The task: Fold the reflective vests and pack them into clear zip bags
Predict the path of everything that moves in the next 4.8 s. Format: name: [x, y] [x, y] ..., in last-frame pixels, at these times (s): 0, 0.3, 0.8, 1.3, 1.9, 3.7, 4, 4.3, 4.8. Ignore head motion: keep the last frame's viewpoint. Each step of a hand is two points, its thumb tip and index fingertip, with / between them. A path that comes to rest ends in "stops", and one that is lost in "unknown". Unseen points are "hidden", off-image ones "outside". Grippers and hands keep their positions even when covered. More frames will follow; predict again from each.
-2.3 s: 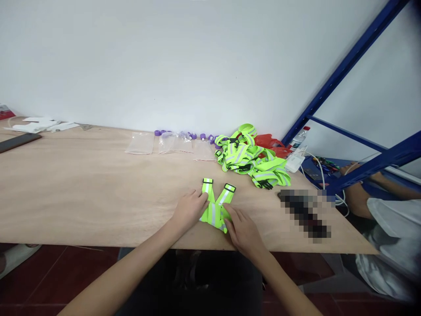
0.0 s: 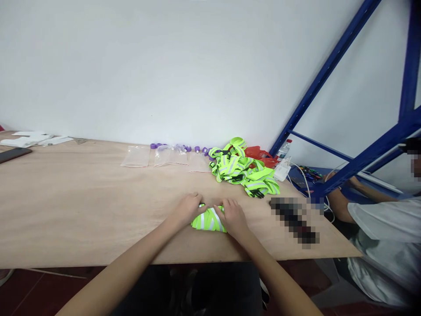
neon green reflective vest: [210, 219] [210, 219] [212, 221] [210, 225] [205, 224] [219, 234] [215, 236] [218, 234] [221, 235]
clear zip bag: [136, 156] [136, 156] [136, 156] [136, 156] [136, 156] [205, 211] [201, 209] [194, 210] [194, 221]
left hand: [209, 205]/[201, 204] [209, 206]/[201, 205] [207, 236]/[210, 214] [207, 237]/[212, 217] [184, 206]/[186, 188] [208, 222]/[201, 224] [207, 214]/[196, 223] [204, 219]/[193, 226] [194, 253]/[212, 204]
right hand: [214, 205]/[220, 207] [216, 206]/[225, 207] [216, 206]/[221, 211] [203, 238]/[204, 207] [203, 238]/[197, 214] [221, 258]/[211, 218] [214, 254]/[210, 221] [217, 251]/[213, 221] [218, 247]/[215, 226]

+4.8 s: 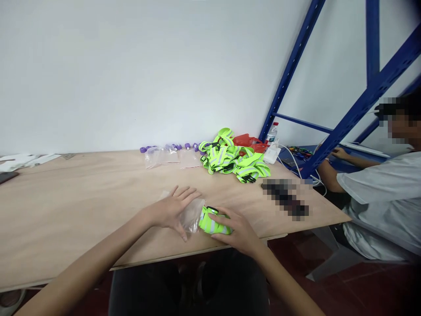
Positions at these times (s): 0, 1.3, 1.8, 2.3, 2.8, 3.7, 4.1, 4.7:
neon green reflective vest: [214, 223] [210, 220] [215, 220] [213, 220] [199, 215] [184, 213] [187, 201] [193, 207]
clear zip bag: [184, 213] [184, 211] [183, 212] [183, 212] [182, 209] [180, 209] [183, 197] [187, 201]
left hand: [189, 243]/[203, 195] [208, 237]/[216, 201] [207, 238]/[219, 206] [211, 238]/[215, 206] [212, 236]/[216, 206] [206, 233]/[212, 205] [186, 191]/[196, 172] [191, 180]/[198, 181]
right hand: [213, 234]/[208, 215] [209, 229]/[205, 214] [220, 233]/[221, 206] [220, 234]/[215, 210] [207, 224]/[200, 211] [207, 222]/[199, 221] [210, 215]/[212, 196] [191, 194]/[194, 186]

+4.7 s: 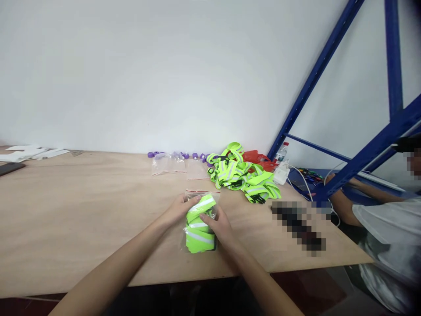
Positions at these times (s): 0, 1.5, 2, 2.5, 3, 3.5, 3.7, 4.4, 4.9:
neon green reflective vest: [201, 226] [201, 228] [202, 226] [200, 227] [201, 230] [201, 231] [200, 233] stops
clear zip bag: [201, 222] [201, 225] [202, 224] [200, 225] [201, 227] [201, 229] [200, 230] stops
left hand: [202, 196]/[208, 196] [203, 197]/[207, 198] [204, 198]/[205, 198] [202, 195]/[201, 197] [203, 196]/[202, 198] [204, 197]/[201, 201] [204, 198]/[199, 202] [206, 199]/[204, 202] [206, 199]/[202, 203]
right hand: [201, 211]/[202, 201] [211, 198]/[209, 198] [209, 194]/[208, 198] [209, 196]/[206, 197] [207, 196]/[206, 199] [206, 199]/[207, 202] stops

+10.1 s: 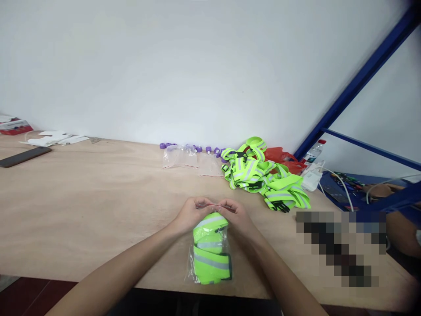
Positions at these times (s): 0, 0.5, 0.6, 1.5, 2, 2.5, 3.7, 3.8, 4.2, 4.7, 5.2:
neon green reflective vest: [211, 248] [212, 245] [211, 245] [206, 247] [159, 202] [143, 186] [145, 160] [144, 160] [147, 156] stops
clear zip bag: [210, 246] [211, 242] [210, 242] [206, 244] [162, 202] [143, 188] [144, 162] [143, 162] [145, 158] stops
clear zip bag: [172, 157] [172, 157] [172, 157] [172, 157] [172, 157] [172, 157] [172, 157] [172, 157] [171, 157] [164, 150] [202, 174]
left hand: [220, 207]/[217, 210] [217, 203]/[216, 205] [217, 204]/[215, 205] [217, 206]/[214, 208] [170, 210]/[173, 207] [144, 203]/[153, 201] [153, 179]/[151, 171] [154, 178]/[152, 170] [168, 176]/[168, 170] [162, 161]/[164, 152] [182, 176]/[186, 167]
right hand: [216, 206]/[218, 212] [219, 204]/[220, 208] [219, 203]/[221, 208] [220, 203]/[218, 211] [224, 199]/[218, 206] [221, 201]/[217, 208] [216, 203]/[215, 210] [216, 203]/[215, 210] [216, 204]/[216, 211] [216, 205]/[216, 211] [218, 203]/[214, 201]

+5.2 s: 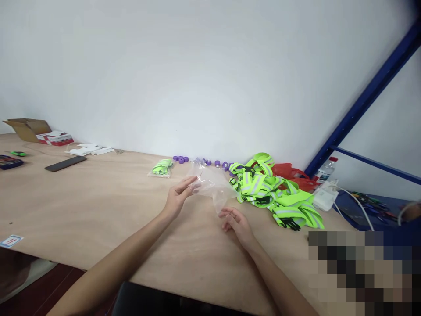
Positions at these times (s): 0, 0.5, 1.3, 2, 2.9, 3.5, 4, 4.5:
clear zip bag: [210, 184] [216, 192] [216, 197] [211, 196] [213, 207] [217, 201] [217, 208] [215, 213]
left hand: [194, 185]/[197, 177] [195, 191]/[198, 184] [200, 196]/[199, 199] [194, 191]/[192, 196] [198, 196]/[197, 204] [198, 199]/[195, 207] [196, 197]/[200, 209] unknown
right hand: [225, 213]/[222, 211] [223, 211]/[221, 221] [228, 209]/[228, 214] [230, 209]/[232, 216] [236, 205]/[238, 210] [243, 203]/[243, 209] [243, 204]/[243, 212] [240, 205]/[240, 213]

